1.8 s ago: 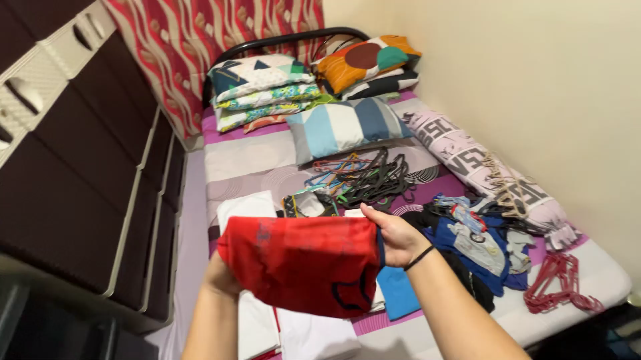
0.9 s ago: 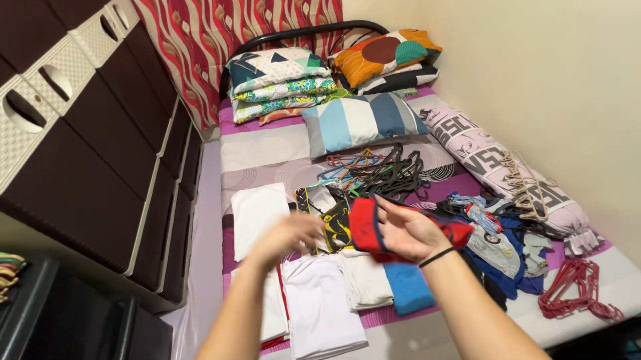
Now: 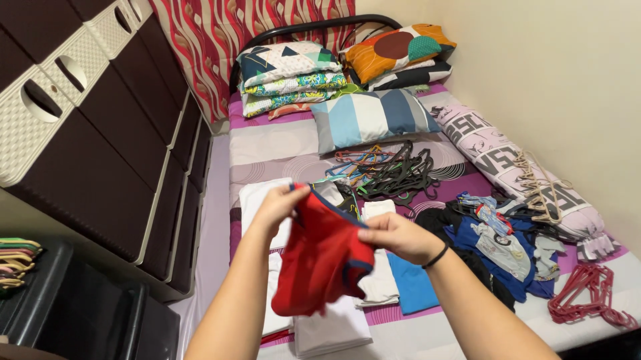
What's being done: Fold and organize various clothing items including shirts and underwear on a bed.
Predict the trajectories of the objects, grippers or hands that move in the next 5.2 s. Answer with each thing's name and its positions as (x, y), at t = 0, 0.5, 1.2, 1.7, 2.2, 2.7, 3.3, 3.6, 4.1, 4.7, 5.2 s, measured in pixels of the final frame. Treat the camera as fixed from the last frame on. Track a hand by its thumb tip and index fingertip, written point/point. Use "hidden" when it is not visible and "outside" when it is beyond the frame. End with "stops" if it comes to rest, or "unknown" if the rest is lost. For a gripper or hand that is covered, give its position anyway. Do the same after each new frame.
red tank top with navy trim: (320, 252) (369, 249) (377, 237) (299, 187) (322, 175) (316, 184) (313, 180) (324, 181) (285, 199) (300, 196) (338, 173)
left hand: (304, 187)/(309, 191) (346, 249)/(353, 241) (316, 212)/(320, 204) (297, 137)/(308, 122) (272, 110)/(299, 106) (253, 116)/(279, 107) (228, 136)/(237, 122) (232, 146)/(243, 134) (262, 142)/(276, 127) (213, 147)/(226, 132) (235, 164)/(244, 149)
right hand: (362, 235)/(350, 241) (377, 199)/(348, 187) (425, 178)/(438, 167) (361, 223)/(355, 221) (361, 203)/(359, 197) (367, 212)/(352, 208) (411, 173)/(410, 166) (429, 132)/(427, 134) (318, 246)/(310, 228) (399, 200)/(395, 188) (441, 130)/(429, 120)

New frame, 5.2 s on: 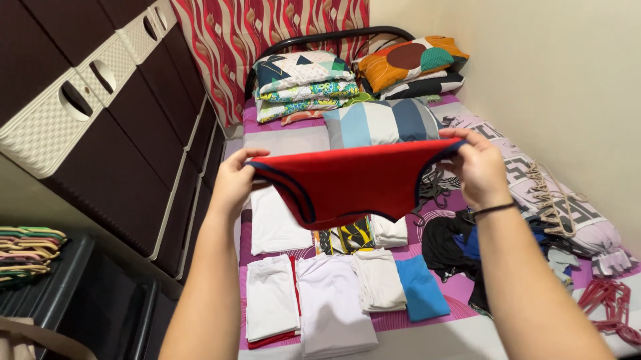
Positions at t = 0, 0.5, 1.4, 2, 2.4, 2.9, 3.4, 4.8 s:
red tank top with navy trim: (353, 182) (354, 154) (366, 134) (364, 135) (365, 181) (356, 187) (365, 176) (426, 251)
left hand: (253, 170)/(263, 155) (242, 139)/(252, 132) (239, 117)/(239, 100) (218, 106)/(213, 103) (175, 118)/(177, 106) (359, 175)/(351, 156) (320, 136)/(323, 132) (389, 267)/(392, 261)
right hand: (456, 144)/(444, 133) (464, 116)/(458, 100) (498, 89)/(505, 64) (518, 89)/(523, 79) (551, 122)/(560, 124) (363, 160)/(353, 149) (404, 169)/(405, 165) (453, 270)/(445, 268)

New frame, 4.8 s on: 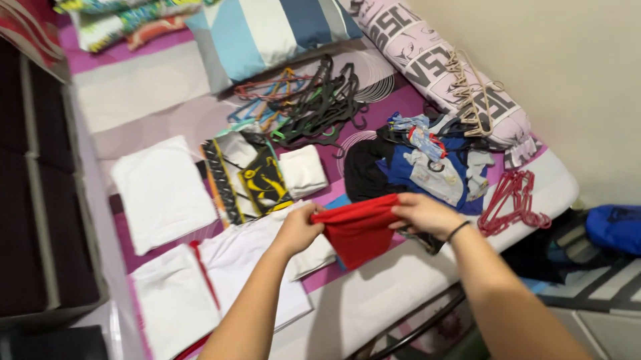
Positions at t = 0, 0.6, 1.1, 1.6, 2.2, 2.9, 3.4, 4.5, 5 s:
red tank top with navy trim: (359, 228) (348, 219) (350, 225) (353, 219) (349, 221) (355, 233) stops
blue cartoon-print tank top with red trim: (421, 136) (421, 136) (421, 136) (421, 136) (421, 136) (421, 136) (421, 136) (426, 162) (289, 216)
black plastic hanger: hidden (409, 137) (409, 137) (409, 137) (409, 137) (409, 137) (409, 137) (384, 112) (270, 100)
left hand: (319, 226)/(323, 214) (342, 263)/(342, 246) (336, 219)/(319, 215) (337, 217)/(335, 211) (334, 219)/(320, 205) (358, 234)/(352, 217) (377, 211)/(375, 206) (408, 184)/(385, 153) (261, 185)/(269, 178)
right hand: (394, 208)/(385, 205) (379, 228)/(372, 230) (354, 216)/(356, 218) (364, 218)/(356, 214) (370, 245)/(371, 239) (421, 177)/(438, 154) (422, 186)/(419, 176) (494, 99)/(476, 100) (388, 172)/(391, 144)

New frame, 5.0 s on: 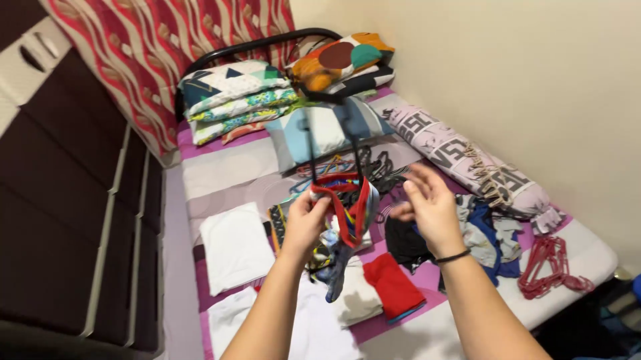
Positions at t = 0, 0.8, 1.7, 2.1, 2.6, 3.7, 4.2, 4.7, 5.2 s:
blue cartoon-print tank top with red trim: (343, 225) (373, 230) (348, 242) (364, 250) (371, 264) (354, 228) (387, 206) (364, 234) (331, 234)
black plastic hanger: (334, 150) (362, 175) (425, 175) (455, 193) (439, 187) (410, 161) stops
left hand: (327, 198)/(331, 195) (338, 201)/(341, 209) (332, 203)/(346, 207) (346, 207)/(360, 222) (331, 211)/(335, 222) (348, 182)/(347, 177) (380, 191)/(374, 160) (321, 250)/(320, 243) (300, 201)/(325, 195)
right hand: (410, 182)/(411, 168) (390, 199)/(385, 197) (422, 173)/(418, 178) (454, 177)/(444, 176) (479, 184)/(448, 177) (355, 200)/(349, 185) (365, 208)/(354, 202) (387, 183)/(370, 184) (373, 200)/(368, 198)

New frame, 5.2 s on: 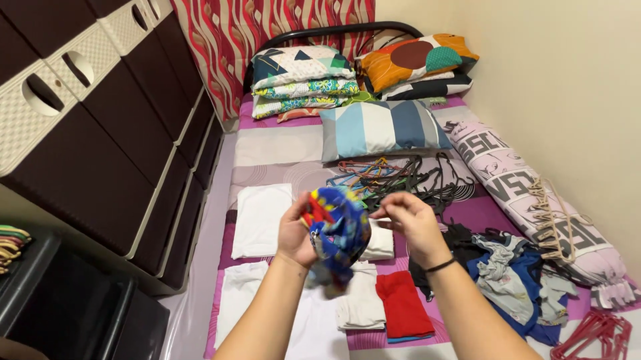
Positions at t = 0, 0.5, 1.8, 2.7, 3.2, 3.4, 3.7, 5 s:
blue cartoon-print tank top with red trim: (338, 232) (338, 220) (366, 228) (329, 260) (360, 249) (365, 254) (346, 272) (355, 234)
left hand: (307, 192)/(332, 192) (310, 191)/(335, 184) (357, 257)/(350, 222) (332, 233)/(333, 207) (345, 220)/(341, 211) (330, 215)/(329, 208) (343, 213)/(341, 207) (274, 197)/(267, 204)
right hand: (387, 210)/(382, 207) (370, 210)/(369, 209) (379, 199)/(369, 198) (359, 207)/(358, 200) (350, 213)/(354, 205) (352, 221)/(352, 207) (366, 227)/(364, 213) (430, 186)/(419, 191)

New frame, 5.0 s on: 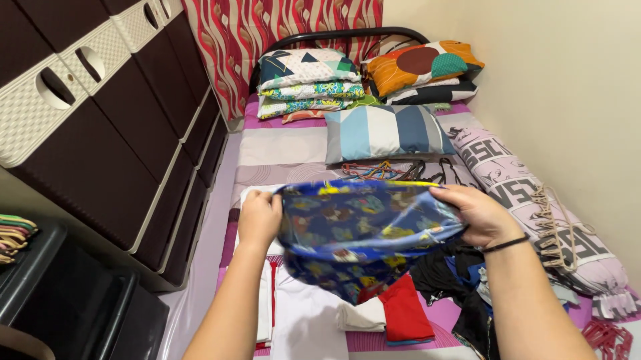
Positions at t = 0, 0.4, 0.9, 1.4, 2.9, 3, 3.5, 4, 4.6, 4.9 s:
blue cartoon-print tank top with red trim: (361, 235) (340, 224) (346, 217) (364, 215) (342, 211) (338, 218) (340, 225) (317, 236) (313, 286) (319, 323)
left hand: (280, 197)/(272, 203) (226, 180)/(232, 180) (245, 207)/(236, 202) (266, 192)/(279, 200) (231, 182)/(234, 174) (221, 186)/(224, 180) (224, 196)/(226, 196) (225, 199)/(231, 195) (221, 333)/(231, 332) outside
right hand: (436, 189)/(426, 194) (474, 201)/(469, 195) (461, 180)/(452, 172) (473, 157)/(467, 153) (474, 178)/(454, 165) (478, 183)/(456, 169) (462, 191)/(451, 179) (427, 201)/(413, 189) (417, 314)/(404, 311) (406, 348)/(394, 348)

